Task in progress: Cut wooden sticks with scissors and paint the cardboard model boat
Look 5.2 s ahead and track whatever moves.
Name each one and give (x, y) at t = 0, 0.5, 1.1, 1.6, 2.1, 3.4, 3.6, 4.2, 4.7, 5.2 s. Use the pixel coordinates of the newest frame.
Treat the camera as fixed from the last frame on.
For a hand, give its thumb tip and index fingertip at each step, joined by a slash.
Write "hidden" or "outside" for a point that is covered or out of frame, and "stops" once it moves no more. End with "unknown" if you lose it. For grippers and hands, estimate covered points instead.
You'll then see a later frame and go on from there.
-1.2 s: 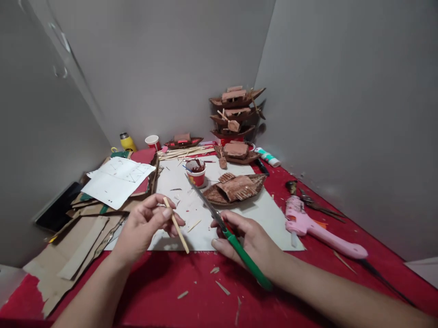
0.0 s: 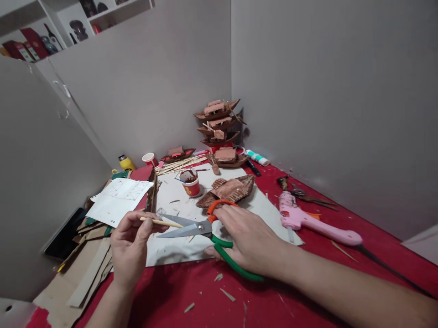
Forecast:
left hand: (150, 220)/(151, 220) (147, 221)/(149, 220) (144, 214)/(146, 214) (147, 215)/(147, 215) (148, 215)/(147, 215) (146, 215)/(145, 214) stops
right hand: (208, 244)/(213, 221) (208, 247)/(216, 229) (207, 246)/(216, 227) (209, 246)/(218, 231) (210, 244)/(221, 234) (207, 249)/(218, 229) (207, 248)/(217, 231) (209, 248)/(220, 237) (207, 257)/(221, 241) (210, 254)/(223, 238)

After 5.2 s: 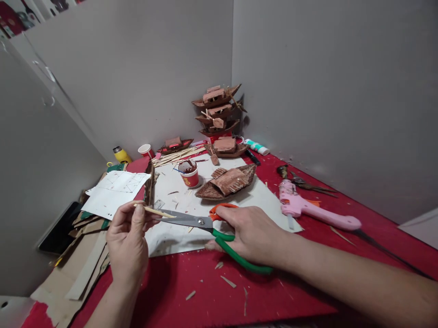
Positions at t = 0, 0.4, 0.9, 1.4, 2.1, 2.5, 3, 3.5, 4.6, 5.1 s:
green and orange scissors: (206, 223) (207, 221) (217, 200) (229, 189) (211, 219) (204, 229) (205, 226) stops
wooden stick: (154, 211) (152, 209) (192, 224) (206, 244) (161, 221) (147, 220) (153, 221) (155, 221) (157, 220) (159, 218)
left hand: (142, 206)/(141, 205) (139, 205)/(139, 204) (172, 215)/(173, 212) (197, 235)/(204, 241) (162, 219)/(162, 216) (152, 220)/(146, 217) (146, 220)/(148, 219) (145, 218)/(150, 218) (151, 216)/(148, 217) (154, 215)/(151, 217)
right hand: (211, 244)/(223, 227) (207, 241)/(222, 228) (209, 224)/(215, 225) (217, 217)/(218, 217) (210, 246)/(216, 235) (205, 263)/(211, 229) (205, 250)/(215, 222) (206, 243)/(215, 218) (205, 247)/(216, 223) (207, 243)/(217, 223)

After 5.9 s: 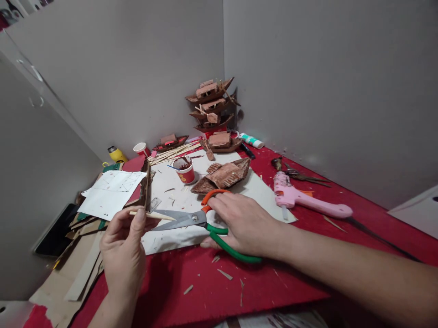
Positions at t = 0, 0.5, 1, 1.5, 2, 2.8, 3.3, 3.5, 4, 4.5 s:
green and orange scissors: (201, 218) (200, 220) (200, 220) (200, 222) (202, 210) (218, 198) (208, 206) (202, 215) (199, 222) (199, 222)
wooden stick: (153, 215) (155, 218) (154, 218) (153, 218) (160, 213) (209, 232) (171, 229) (166, 228) (173, 228) (175, 225)
left hand: (142, 210)/(140, 210) (151, 215)/(148, 213) (149, 214)/(149, 215) (144, 212)/(144, 215) (139, 210)/(136, 214) (205, 242)/(205, 245) (173, 224)/(173, 224) (169, 225)/(166, 224) (164, 223)/(171, 219) (165, 220)/(163, 219)
right hand: (202, 239)/(211, 212) (202, 238)/(212, 216) (202, 239)/(213, 218) (203, 241)/(214, 222) (203, 232)/(219, 217) (212, 233)/(211, 231) (203, 229)/(207, 224) (199, 242)/(206, 228) (199, 251)/(211, 231) (200, 249)/(212, 226)

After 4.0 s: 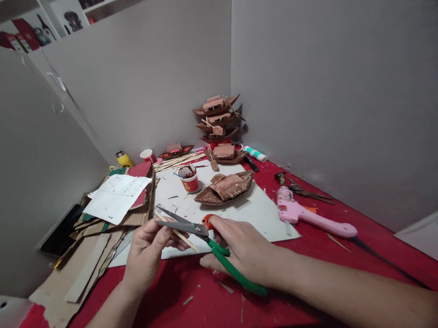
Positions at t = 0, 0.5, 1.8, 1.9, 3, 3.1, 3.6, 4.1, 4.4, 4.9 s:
green and orange scissors: (202, 231) (202, 230) (203, 228) (203, 228) (204, 228) (204, 229) (205, 233) (206, 224) (205, 227) (242, 188)
wooden stick: (178, 233) (179, 230) (181, 226) (181, 227) (183, 225) (183, 226) (181, 227) (171, 222) (166, 221) (182, 234)
left hand: (169, 227)/(176, 225) (170, 225)/(168, 224) (170, 223)/(167, 225) (170, 223)/(167, 223) (172, 223)/(170, 222) (173, 225)/(171, 225) (177, 228)/(175, 226) (165, 218)/(161, 218) (160, 214)/(156, 215) (174, 214)/(175, 226)
right hand: (202, 259)/(214, 240) (202, 257)/(215, 236) (203, 253)/(216, 232) (202, 254)/(215, 232) (203, 254)/(215, 233) (202, 255)/(215, 234) (203, 265)/(216, 238) (202, 250)/(219, 237) (203, 254)/(219, 240) (227, 205)/(228, 207)

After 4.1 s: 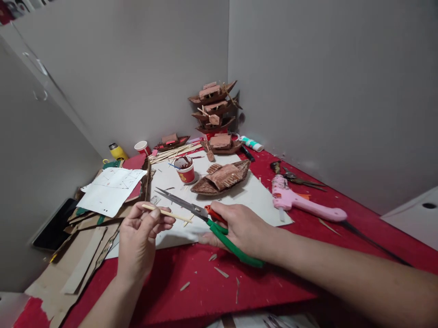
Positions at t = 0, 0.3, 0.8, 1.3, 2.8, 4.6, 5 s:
green and orange scissors: (202, 213) (201, 217) (239, 176) (255, 164) (229, 185) hidden (220, 201)
wooden stick: (167, 213) (161, 212) (179, 224) (215, 218) (207, 191) (192, 206) (187, 204)
left hand: (161, 209)/(157, 209) (155, 205)/(152, 207) (170, 205)/(171, 217) (211, 193)/(209, 200) (205, 181)/(206, 192) (190, 200)/(193, 208) (175, 192)/(180, 199)
right hand: (198, 239)/(215, 226) (199, 243)/(215, 229) (224, 193)/(225, 196) (241, 173)/(234, 186) (208, 195)/(211, 206) unknown

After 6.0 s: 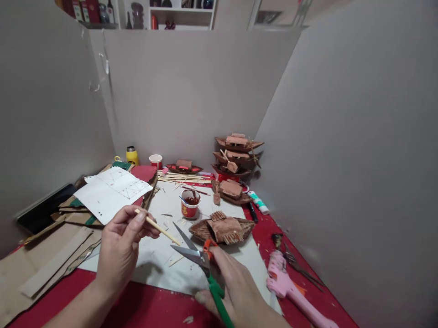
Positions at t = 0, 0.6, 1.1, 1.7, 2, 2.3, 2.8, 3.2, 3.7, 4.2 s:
green and orange scissors: (204, 261) (199, 263) (199, 263) (198, 263) (198, 264) (198, 266) (198, 269) (199, 271) (200, 274) (200, 271)
wooden stick: (158, 227) (163, 233) (163, 234) (164, 234) (164, 235) (165, 236) (163, 236) (163, 238) stops
left hand: (144, 213)/(146, 217) (151, 218)/(148, 221) (151, 217)/(147, 220) (152, 219)/(148, 222) (154, 219)/(150, 222) (154, 219)/(149, 222) (153, 220)/(148, 221) (152, 222)/(148, 222) (152, 221)/(148, 223) (144, 224)/(147, 227)
right hand: (197, 288)/(206, 267) (196, 286)/(206, 264) (194, 294)/(205, 264) (195, 293)/(205, 265) (194, 292)/(205, 267) (195, 295)/(207, 272) (194, 301)/(210, 283) (195, 307)/(211, 286) (195, 308)/(215, 291) (196, 303)/(213, 285)

